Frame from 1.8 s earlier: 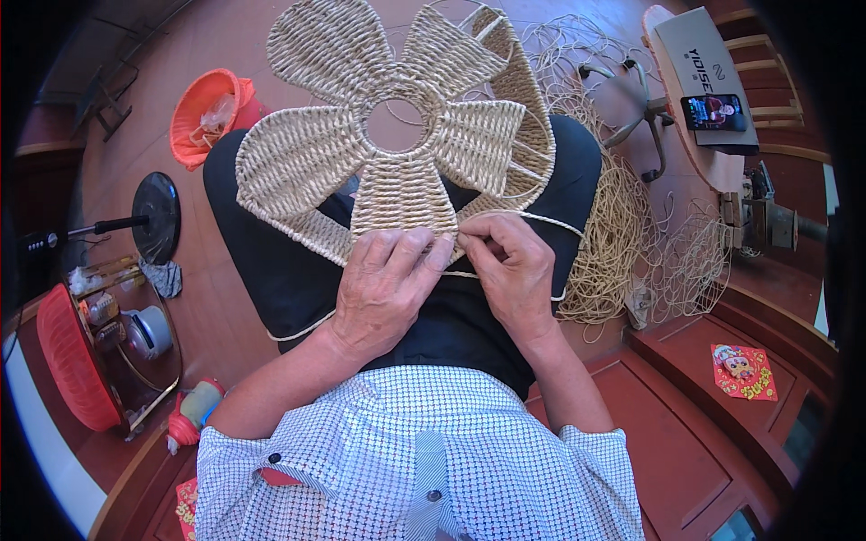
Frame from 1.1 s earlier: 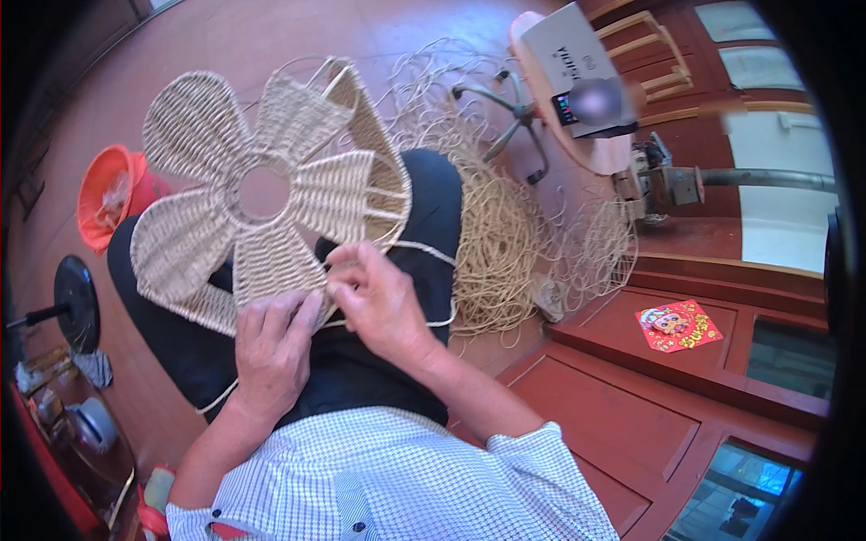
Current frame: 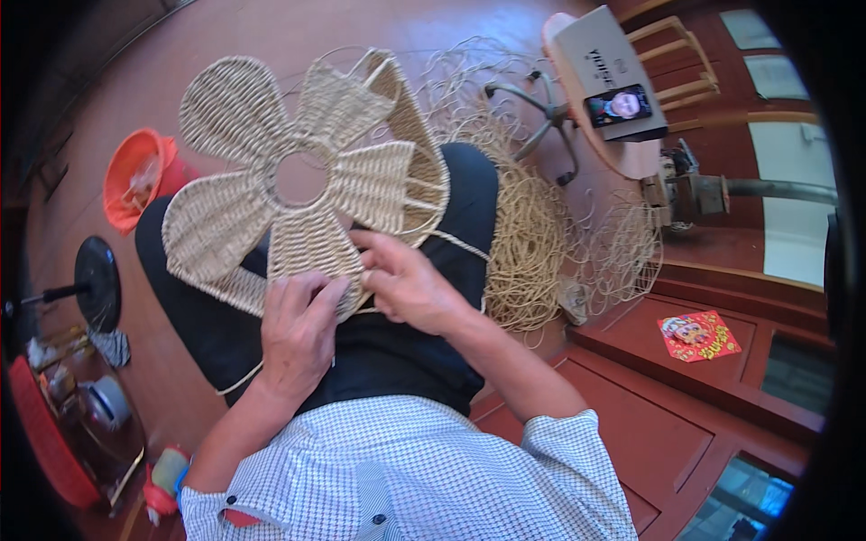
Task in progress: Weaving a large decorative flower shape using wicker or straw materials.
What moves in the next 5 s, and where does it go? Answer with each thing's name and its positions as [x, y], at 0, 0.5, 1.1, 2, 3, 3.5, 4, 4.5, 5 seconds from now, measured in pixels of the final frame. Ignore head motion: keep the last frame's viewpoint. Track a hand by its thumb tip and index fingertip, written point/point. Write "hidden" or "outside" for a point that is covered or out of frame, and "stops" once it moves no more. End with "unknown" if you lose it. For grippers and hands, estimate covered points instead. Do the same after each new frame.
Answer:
long straw weaving cord: [444, 237] [446, 237] [447, 246] [448, 247] [341, 265] [333, 267] [224, 268] [265, 276] [364, 253]
left hand: [327, 305]/[342, 280] [334, 304]/[347, 278] [339, 290]/[342, 279] [346, 288]/[346, 279] [56, 294]/[64, 283] [41, 324]/[37, 309] unknown
right hand: [363, 279]/[349, 237] [367, 278]/[348, 227] [365, 281]/[345, 231] [363, 282]/[351, 244] [528, 210]/[531, 202] [541, 190]/[542, 185] [484, 231]/[474, 214] [474, 192]/[463, 185] [534, 168]/[517, 166]

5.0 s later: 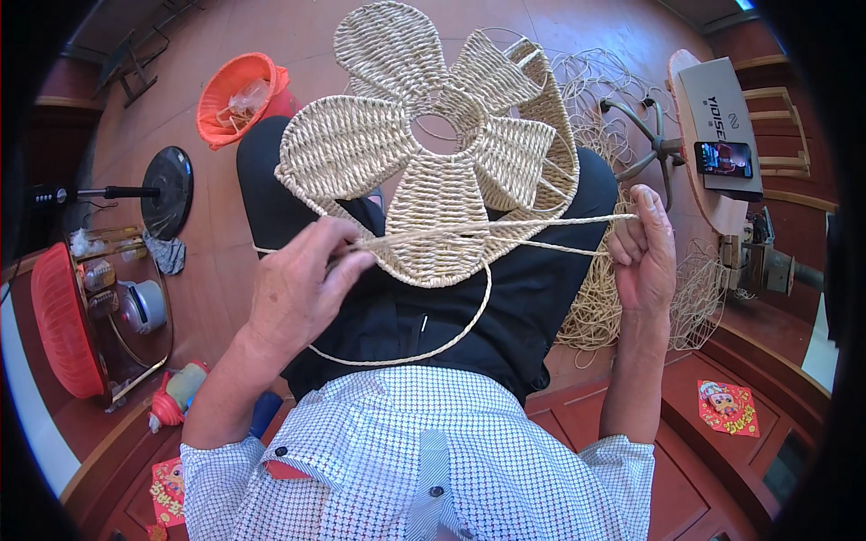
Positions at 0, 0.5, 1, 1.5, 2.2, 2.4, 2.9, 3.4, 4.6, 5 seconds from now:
long straw weaving cord: [487, 226] [432, 198] [381, 169] [363, 279] [506, 210] [548, 300] [643, 301] [592, 382] [495, 260] [496, 265]
left hand: [368, 258]/[355, 241] [256, 189]/[255, 183] [68, 206]/[67, 213] [55, 229]/[64, 225] [406, 306]/[407, 293] [492, 343]/[493, 337] [493, 361]/[495, 354] [542, 386]/[566, 380] [389, 251]/[406, 238] [415, 242]/[430, 225]
right hand: [649, 194]/[634, 188] [587, 211]/[579, 208] [652, 202]/[647, 198] [694, 273]/[691, 276] [549, 229]/[501, 256] [567, 226]/[529, 247] [782, 186]/[770, 170] [753, 155]/[744, 135] [502, 235]/[489, 211] [501, 237]/[485, 208]

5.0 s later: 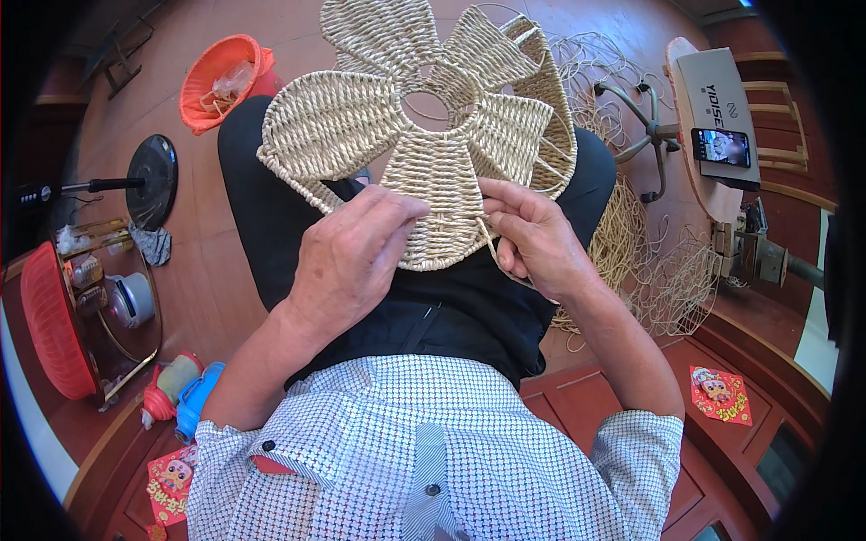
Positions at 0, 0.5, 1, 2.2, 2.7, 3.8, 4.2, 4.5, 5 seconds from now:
long straw weaving cord: [490, 246] [493, 254] [436, 206] [501, 196] [551, 236] [557, 229] stops
left hand: [405, 223]/[420, 205] [452, 228]/[450, 216] [403, 210]/[406, 202] [413, 276]/[422, 225] [412, 277]/[420, 234] [386, 227]/[400, 167] [384, 222]/[400, 170] [383, 223]/[403, 176] [373, 226]/[397, 178]
right hand: [494, 217]/[477, 187] [490, 218]/[471, 186] [456, 225]/[448, 190] [471, 228]/[475, 218] [458, 231]/[461, 223] [439, 227]/[441, 219] [439, 236]/[426, 224] [432, 240]/[421, 226] [426, 232]/[424, 223]

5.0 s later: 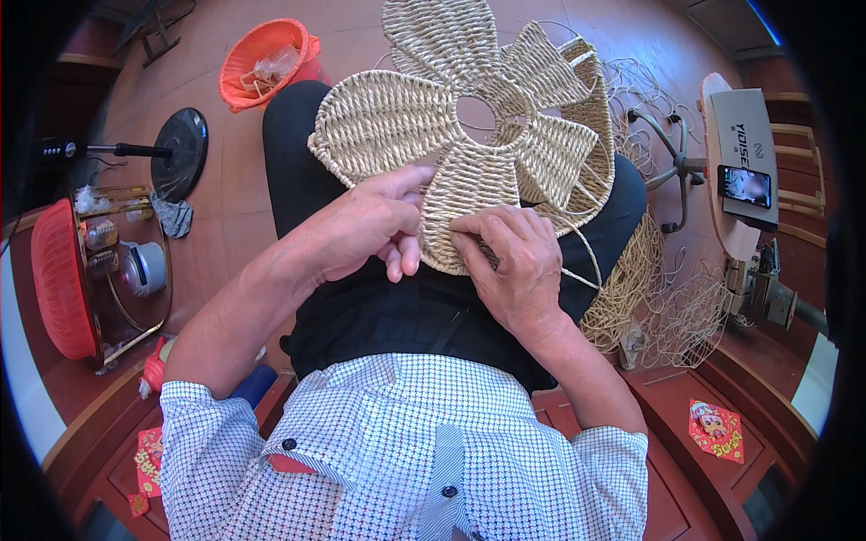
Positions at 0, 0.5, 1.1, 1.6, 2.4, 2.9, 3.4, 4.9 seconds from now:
long straw weaving cord: [590, 249] [590, 251] [587, 249] [582, 251] [583, 256] [583, 255] [568, 268] [290, 207]
left hand: [414, 226]/[440, 181] [422, 225]/[442, 185] [414, 228]/[438, 185] [415, 230]/[440, 187] [407, 227]/[441, 182] [407, 225]/[436, 179] [419, 241]/[431, 215] [158, 175]/[160, 173]
right hand: [465, 238]/[464, 229] [460, 238]/[464, 225] [458, 238]/[461, 225] [448, 242]/[446, 225] [446, 241]/[437, 229] [443, 229]/[440, 216] [436, 250]/[441, 233] [530, 241]/[534, 234]

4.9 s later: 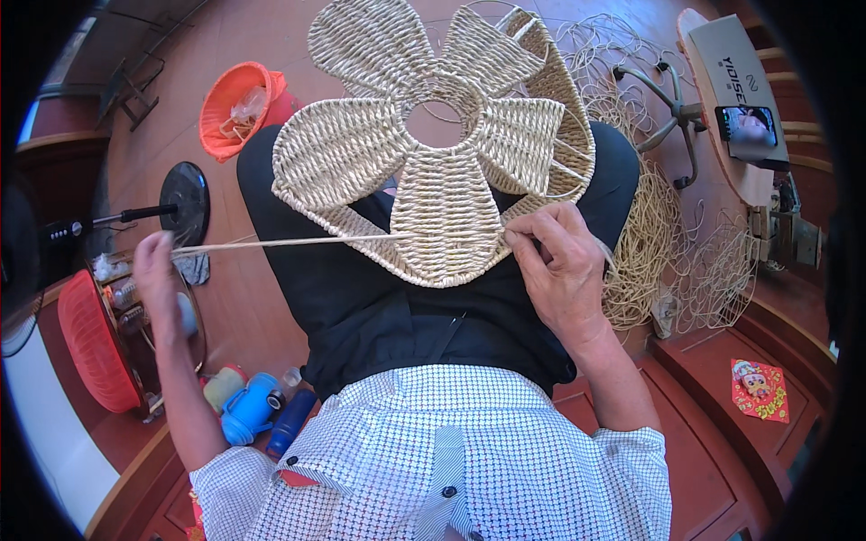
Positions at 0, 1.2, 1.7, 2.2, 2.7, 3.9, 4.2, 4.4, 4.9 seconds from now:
long straw weaving cord: [291, 242] [298, 283] [305, 242] [333, 290] [388, 252] [388, 242] [291, 287] [290, 309] [290, 314]
left hand: [162, 240]/[163, 237] [157, 254]/[157, 252] [206, 230]/[203, 231] [273, 251]/[266, 234] [367, 268]/[358, 262] [350, 249]/[352, 229] [393, 266]/[397, 253] [402, 280]/[407, 268] [405, 255]/[416, 237]
right hand: [516, 236]/[519, 228] [514, 238]/[514, 227] [514, 237]/[513, 224] [513, 234]/[506, 225] [504, 226]/[500, 231] [455, 245]/[455, 235] [452, 245]/[452, 234] [448, 247]/[446, 237] [452, 249]/[444, 237]

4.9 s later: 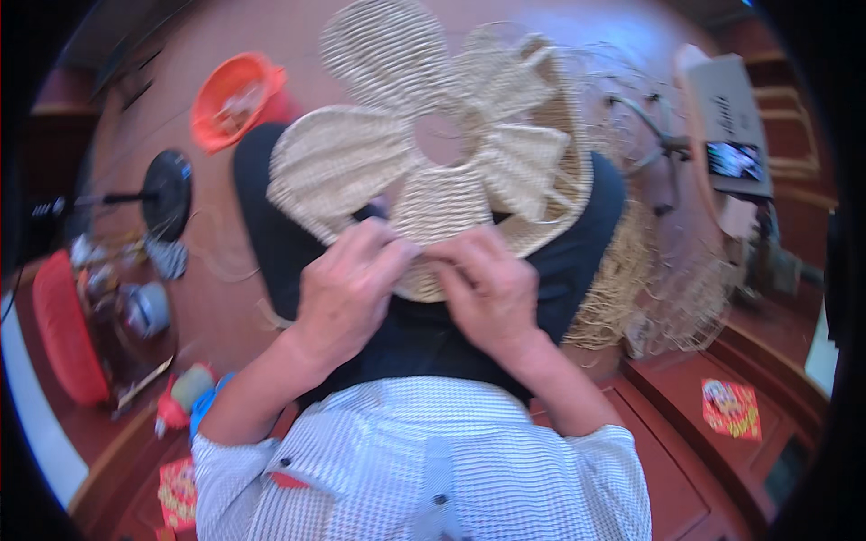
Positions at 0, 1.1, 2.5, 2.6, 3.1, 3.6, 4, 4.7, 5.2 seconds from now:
long straw weaving cord: [275, 318] [389, 279] [405, 265] [405, 264] [277, 333] [224, 268] [222, 264] [397, 271] [382, 255]
left hand: [393, 267]/[406, 250] [382, 268]/[396, 253] [398, 262]/[400, 254] [396, 260]/[397, 252] [388, 281]/[403, 256] [383, 284]/[400, 254] [387, 280]/[400, 253] [384, 282]/[386, 257] [369, 256]/[369, 242]
right hand: [439, 263]/[433, 251] [429, 265]/[428, 253] [440, 281]/[424, 257] [440, 282]/[423, 256] [442, 285]/[422, 257] [439, 285]/[422, 258] [438, 283]/[421, 254] [436, 271]/[425, 253] [436, 264]/[430, 254]

